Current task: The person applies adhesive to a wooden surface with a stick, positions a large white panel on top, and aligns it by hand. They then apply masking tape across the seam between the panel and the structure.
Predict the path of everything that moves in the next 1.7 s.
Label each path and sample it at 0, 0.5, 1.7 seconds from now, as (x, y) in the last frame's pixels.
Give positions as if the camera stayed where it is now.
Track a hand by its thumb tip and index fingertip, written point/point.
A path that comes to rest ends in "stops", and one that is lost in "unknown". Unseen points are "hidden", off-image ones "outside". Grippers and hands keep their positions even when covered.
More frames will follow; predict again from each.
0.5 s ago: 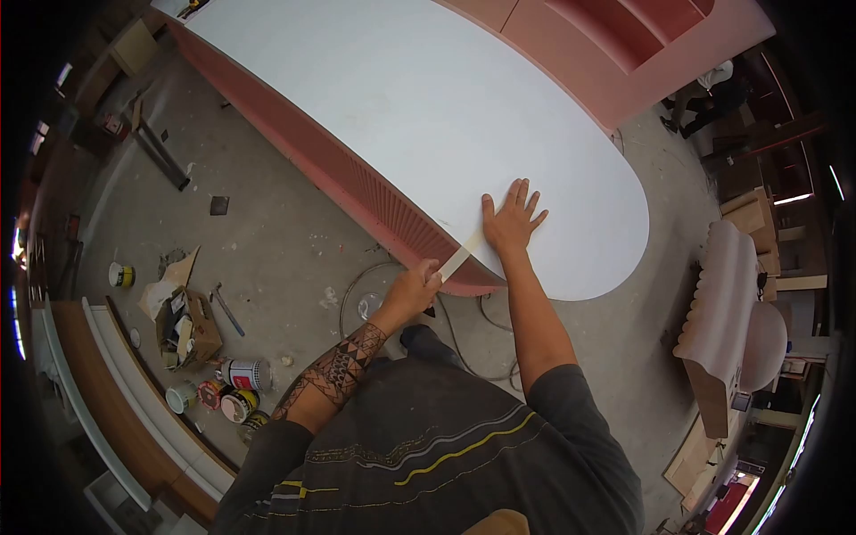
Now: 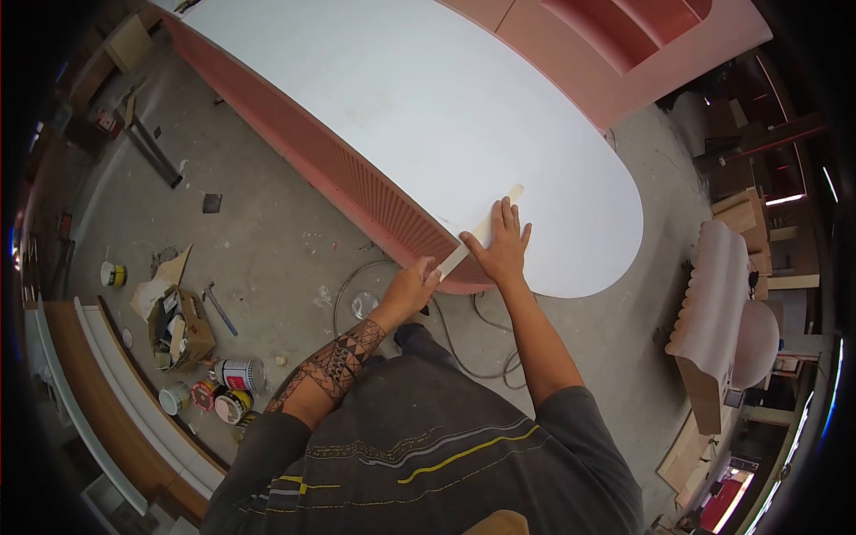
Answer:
left hand: (439, 274)/(433, 265) (433, 269)/(434, 265) (432, 272)/(425, 284)

